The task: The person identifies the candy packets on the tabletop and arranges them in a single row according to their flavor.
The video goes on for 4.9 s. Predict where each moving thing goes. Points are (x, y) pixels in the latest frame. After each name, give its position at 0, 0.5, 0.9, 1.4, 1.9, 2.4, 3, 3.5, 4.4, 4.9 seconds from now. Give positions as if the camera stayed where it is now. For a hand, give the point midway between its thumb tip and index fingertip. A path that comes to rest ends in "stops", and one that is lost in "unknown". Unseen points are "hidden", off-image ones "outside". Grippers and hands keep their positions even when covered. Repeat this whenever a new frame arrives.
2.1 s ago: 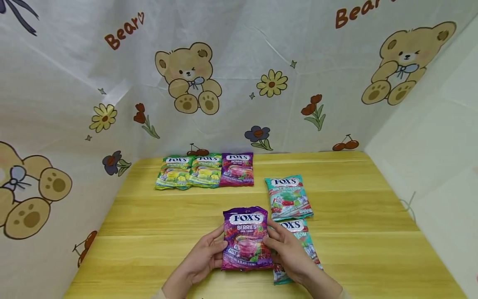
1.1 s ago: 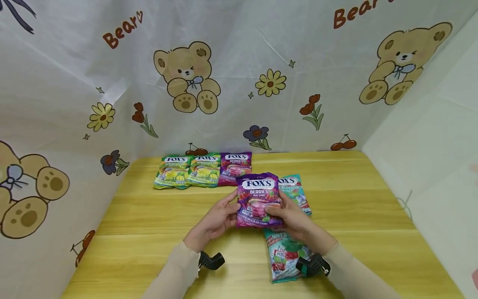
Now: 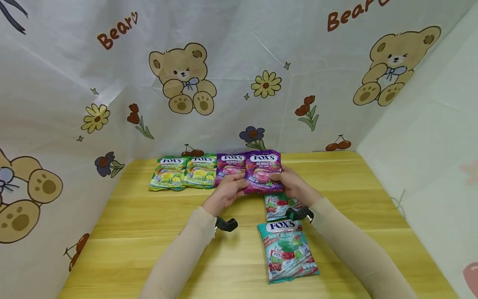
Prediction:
purple Fox's Berries candy packet: (264, 171) (264, 165) (264, 160) (264, 164) stops
left hand: (251, 178) (251, 173) (252, 170) (253, 171) (252, 173) (251, 178) (255, 190) (267, 199) (272, 199) (274, 196)
right hand: (273, 171) (273, 165) (274, 159) (277, 161) (277, 166) (281, 167) (300, 176) (303, 185) (300, 194) (300, 192)

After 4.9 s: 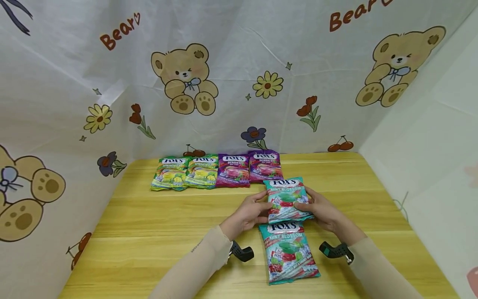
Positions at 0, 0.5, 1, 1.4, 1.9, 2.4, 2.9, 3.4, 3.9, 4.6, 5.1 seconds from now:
teal Fox's Mint Blossom candy packet: (288, 200) (292, 192) (298, 180) (299, 170) stops
left hand: (275, 197) (278, 190) (286, 186) (288, 184) (288, 183) (287, 184) (285, 185) (277, 193) (269, 203) (257, 222) (265, 244)
right hand: (301, 193) (303, 189) (308, 180) (310, 171) (311, 168) (312, 168) (313, 172) (320, 178) (320, 193) (314, 220) (310, 233)

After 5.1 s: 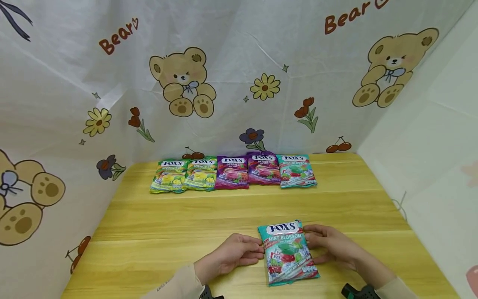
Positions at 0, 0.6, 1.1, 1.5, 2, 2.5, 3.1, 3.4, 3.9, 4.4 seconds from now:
teal Fox's Mint Blossom candy packet: (288, 252) (286, 247) (287, 242) (290, 233) (294, 222) (296, 209) (296, 199) (298, 193) (304, 183) (310, 173)
left hand: (264, 245) (267, 243) (270, 238) (274, 228) (277, 218) (279, 205) (281, 197) (283, 193) (290, 186) (298, 188)
right hand: (308, 233) (303, 229) (303, 228) (306, 221) (310, 216) (310, 203) (306, 199) (308, 195) (315, 184) (322, 174)

